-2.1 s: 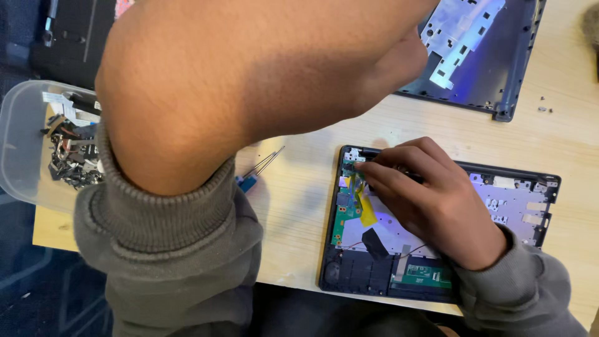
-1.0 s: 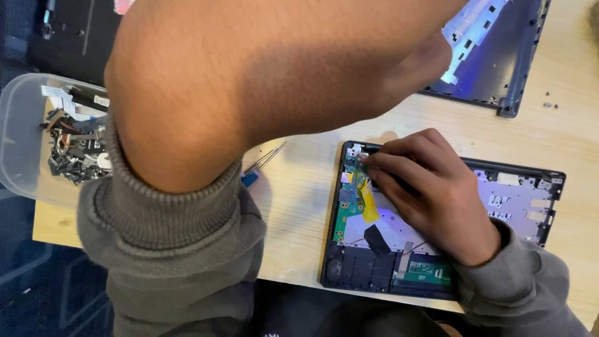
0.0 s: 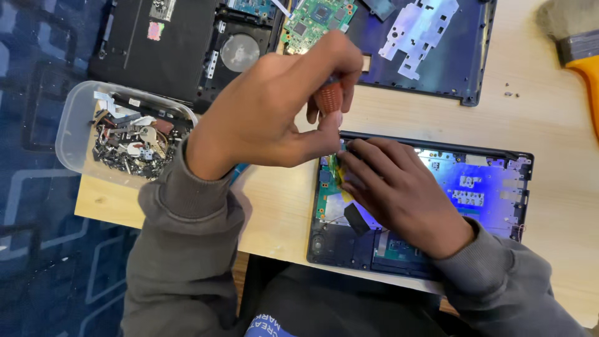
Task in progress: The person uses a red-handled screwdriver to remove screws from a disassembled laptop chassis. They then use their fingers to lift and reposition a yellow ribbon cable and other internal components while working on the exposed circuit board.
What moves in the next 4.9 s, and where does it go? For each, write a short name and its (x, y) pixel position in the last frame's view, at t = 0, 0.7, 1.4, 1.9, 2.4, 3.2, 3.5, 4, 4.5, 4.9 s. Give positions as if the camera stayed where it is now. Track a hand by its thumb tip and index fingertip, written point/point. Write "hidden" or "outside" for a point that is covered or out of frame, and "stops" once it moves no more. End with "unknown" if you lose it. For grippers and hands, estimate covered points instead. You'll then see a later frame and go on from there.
red-handled screwdriver: (329, 101) (329, 117) stops
left hand: (343, 110)/(354, 92) (334, 126)/(340, 110) (329, 134)/(338, 114) (327, 129)/(337, 116) (328, 129)/(336, 116) (326, 131)/(338, 114) (330, 134)/(338, 117) (327, 134)/(338, 117) (330, 129)/(338, 115) (330, 128)/(338, 111)
right hand: (343, 188)/(341, 157) (334, 189)/(338, 159) (335, 188)/(338, 159) (337, 184)/(344, 148) (338, 182)/(344, 147) (338, 181)/(343, 146) (339, 182)/(344, 146) (339, 182)/(344, 145) (339, 181)/(337, 147) (339, 181)/(339, 146)

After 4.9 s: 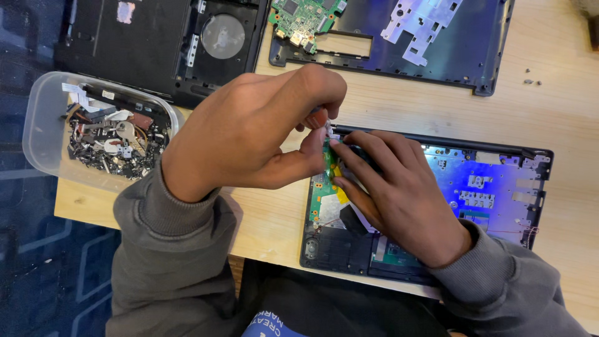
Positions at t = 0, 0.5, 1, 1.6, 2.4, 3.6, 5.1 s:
red-handled screwdriver: (317, 119) (317, 119) (316, 118) (324, 125) hidden hidden (378, 126)
left hand: (322, 127)/(329, 109) (319, 139)/(325, 113) (314, 131)/(323, 110) (352, 131)/(335, 114) (377, 156)/(349, 119) (378, 122)/(449, 72) (384, 147)/(389, 105)
right hand: (334, 181)/(334, 143) (339, 183)/(332, 138) (340, 184)/(333, 139) (337, 185)/(342, 144) (341, 181)/(338, 140) (340, 131)/(360, 122) (356, 118)/(364, 118)

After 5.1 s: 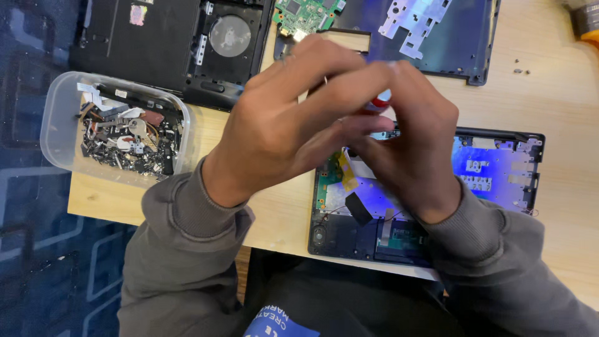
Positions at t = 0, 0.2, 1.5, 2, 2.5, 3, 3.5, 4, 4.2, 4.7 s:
red-handled screwdriver: (376, 105) (371, 105) (342, 108) (340, 92) (342, 86) (285, 59) (315, 76) (315, 77) (341, 50) (436, 26)
left hand: (383, 120)/(387, 78) (354, 112)/(382, 76) (356, 111)/(370, 93) (366, 99)/(366, 75) (344, 96)/(373, 69) (292, 41)/(284, 5) (335, 76)/(333, 54) (332, 66)/(327, 44) (326, 34)/(311, 14) (425, 17)/(409, 8)
right hand: (355, 101)/(362, 101) (344, 113)/(354, 110) (328, 106)/(359, 116) (338, 119)/(339, 124) (324, 112)/(333, 103) (417, 157)/(393, 134) (417, 163)/(398, 128) (419, 165)/(399, 128) (418, 157)/(401, 130) (414, 151)/(401, 135)

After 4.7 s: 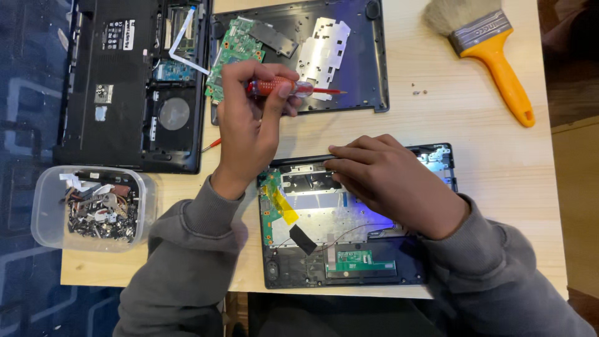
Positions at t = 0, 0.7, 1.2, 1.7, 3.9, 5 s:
red-handled screwdriver: (296, 89) (327, 101) (323, 100) (318, 98) (170, 158) hidden
left hand: (283, 86)/(270, 82) (317, 115)/(305, 104) (312, 113)/(299, 105) (308, 110)/(295, 103) (174, 149)/(173, 129) (193, 174)/(199, 174)
right hand: (336, 180)/(324, 168) (333, 179)/(328, 167) (332, 180)/(327, 167) (334, 178)/(327, 167) (380, 222)/(378, 215) (270, 212)/(268, 201)

